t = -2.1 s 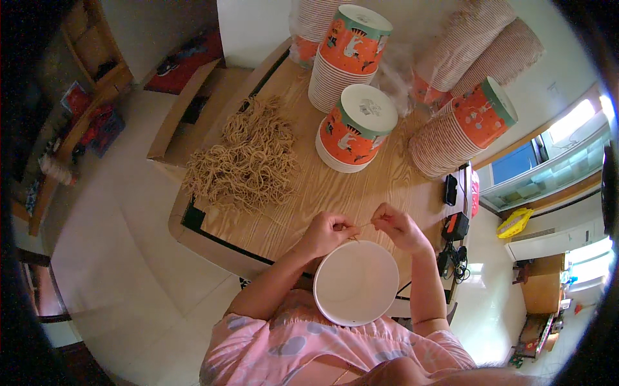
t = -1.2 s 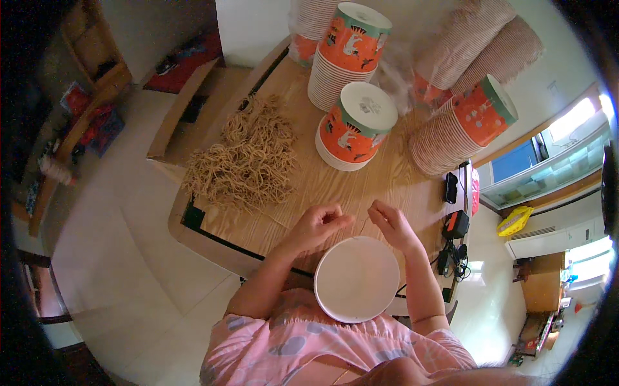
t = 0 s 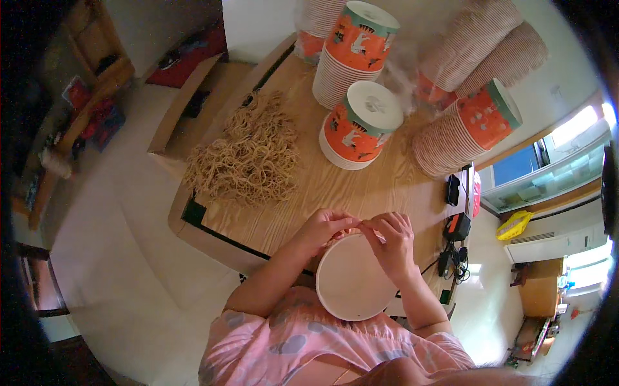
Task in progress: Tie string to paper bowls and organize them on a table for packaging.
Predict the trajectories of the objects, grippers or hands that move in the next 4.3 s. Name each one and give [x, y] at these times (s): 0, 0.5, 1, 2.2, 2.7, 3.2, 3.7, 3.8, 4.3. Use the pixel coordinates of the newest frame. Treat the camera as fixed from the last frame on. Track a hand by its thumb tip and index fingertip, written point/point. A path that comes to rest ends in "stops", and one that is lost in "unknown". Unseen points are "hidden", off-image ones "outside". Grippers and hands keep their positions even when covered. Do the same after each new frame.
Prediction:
left hand: [354, 220]/[358, 224] [351, 219]/[356, 220] [355, 224]/[354, 222] [354, 223]/[355, 220] [346, 214]/[348, 212] stops
right hand: [366, 229]/[368, 224] [369, 239]/[364, 226] [368, 225]/[368, 214] [360, 225]/[362, 216] [355, 227]/[359, 222] [359, 224]/[360, 223] [358, 222]/[362, 222] [358, 221]/[360, 223] [357, 220]/[354, 220]

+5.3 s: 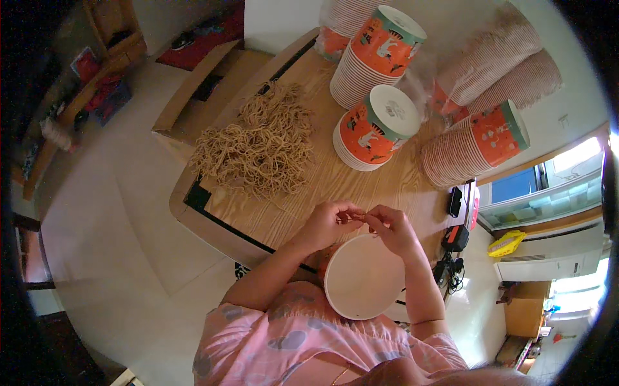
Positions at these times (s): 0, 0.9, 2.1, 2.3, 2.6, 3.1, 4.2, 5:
piece of tan twine: [360, 218] [363, 218] [373, 205] [368, 206] [361, 211] [368, 222] [363, 234] [362, 242]
left hand: [361, 221]/[360, 215] [357, 217]/[354, 216] [360, 200]/[359, 198] [359, 196]/[358, 194] [341, 190]/[339, 184] [365, 217]/[363, 214] [354, 224]/[353, 222] [351, 242]/[350, 237]
right hand: [367, 219]/[365, 221] [370, 220]/[369, 222] [376, 205]/[371, 207] [372, 211]/[370, 213] [376, 228]/[375, 233] [377, 224]/[372, 231] [369, 244]/[367, 248] [375, 240]/[374, 242]

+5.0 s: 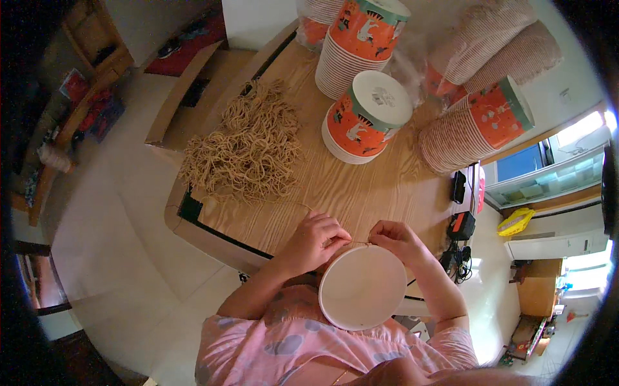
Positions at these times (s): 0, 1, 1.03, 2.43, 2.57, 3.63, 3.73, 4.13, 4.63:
orange paper bowl with white inside: [362, 287] [373, 253] [376, 251] [342, 240] stops
piece of tan twine: [359, 242] [332, 205] [329, 203] [348, 243] [370, 247] [373, 241] [374, 239] [361, 223] [361, 218]
left hand: [346, 243]/[345, 238] [302, 206]/[301, 202] [291, 200]/[290, 197] [341, 239]/[348, 222] [363, 256]/[368, 240] [363, 244]/[366, 236] [366, 239]/[366, 235] [358, 222]/[356, 218] [357, 219]/[356, 215]
right hand: [372, 238]/[371, 241] [404, 229]/[399, 222] [409, 229]/[403, 222] [374, 268]/[385, 248] [385, 262]/[406, 239] [377, 246]/[381, 241] [377, 242]/[380, 238] [383, 223]/[382, 217] [373, 217]/[367, 212]

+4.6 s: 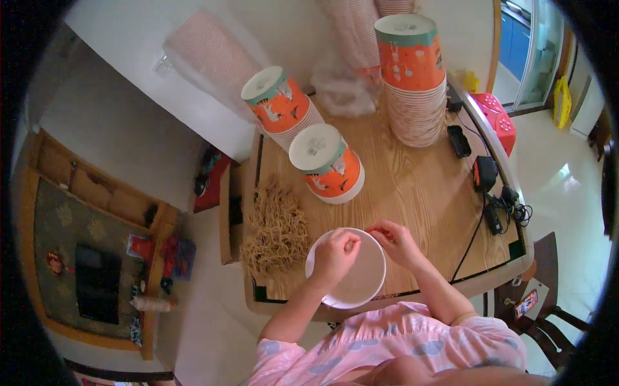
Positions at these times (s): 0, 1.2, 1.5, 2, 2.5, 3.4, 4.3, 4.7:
orange paper bowl with white inside: [346, 267] [346, 267] [347, 268] [360, 280] [378, 286] [372, 289] [367, 287] [363, 290]
piece of tan twine: [360, 241] [360, 235] [363, 234] [360, 243] [371, 250] [374, 250] [372, 252] [369, 254]
left hand: [357, 243]/[354, 242] [357, 240]/[355, 237] [359, 238]/[356, 235] [356, 241]/[351, 238] [368, 242]/[372, 239] [372, 245]/[369, 245] [371, 250]/[370, 243] [369, 245]/[369, 241]

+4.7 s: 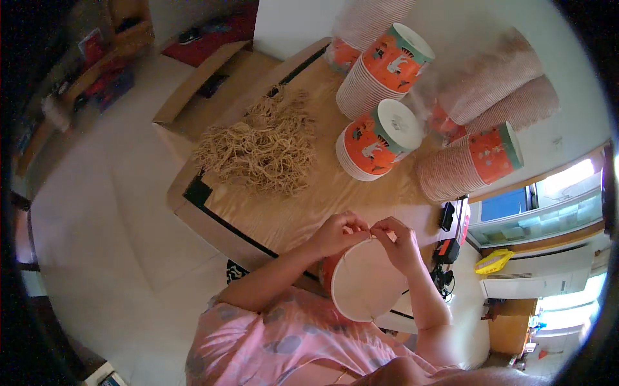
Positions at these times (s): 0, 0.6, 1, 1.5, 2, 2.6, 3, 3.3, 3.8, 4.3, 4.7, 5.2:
piece of tan twine: [362, 243] [354, 244] [353, 244] [353, 238] [358, 241] [355, 240] [354, 241] [353, 242] [351, 246] stops
left hand: [368, 236]/[366, 232] [362, 228]/[365, 230] [363, 231]/[363, 228] [362, 227]/[362, 226] [363, 234]/[362, 227] [349, 229]/[351, 228] [348, 230]/[350, 229] [350, 232]/[353, 230] [357, 233]/[358, 229] [353, 231]/[355, 225] [353, 232]/[355, 227] [349, 229]/[350, 228]
right hand: [376, 233]/[376, 231] [372, 236]/[375, 233] [377, 240]/[373, 230] [370, 234]/[371, 231] [370, 233]/[372, 231] [370, 232]/[373, 228] [361, 235]/[366, 225] [364, 234]/[368, 226] [363, 234]/[367, 226] [360, 236]/[362, 232] stops

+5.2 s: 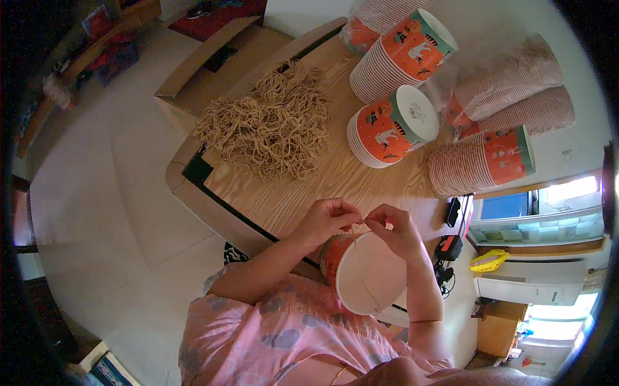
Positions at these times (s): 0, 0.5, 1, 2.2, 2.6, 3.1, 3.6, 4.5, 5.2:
orange paper bowl with white inside: [368, 272] [368, 272] [370, 271] [369, 275] [366, 275] [365, 275] [365, 275] [364, 279] [355, 271]
piece of tan twine: [355, 234] [355, 231] [360, 237] [354, 251] [348, 262] [347, 267] [347, 268] [348, 271] [361, 229]
left hand: [357, 218]/[358, 217] [351, 214]/[350, 213] [362, 221]/[360, 222] [362, 224]/[361, 218] [365, 225]/[361, 222] [368, 221]/[364, 216] [364, 222]/[361, 218] [358, 227]/[353, 223] [334, 214]/[331, 210]
right hand: [369, 223]/[368, 222] [368, 223]/[369, 223] [375, 219]/[374, 218] [374, 229]/[374, 229] [376, 223]/[372, 229] [376, 222]/[373, 231] [371, 223]/[366, 230] [374, 235]/[373, 239] [395, 249]/[394, 249]

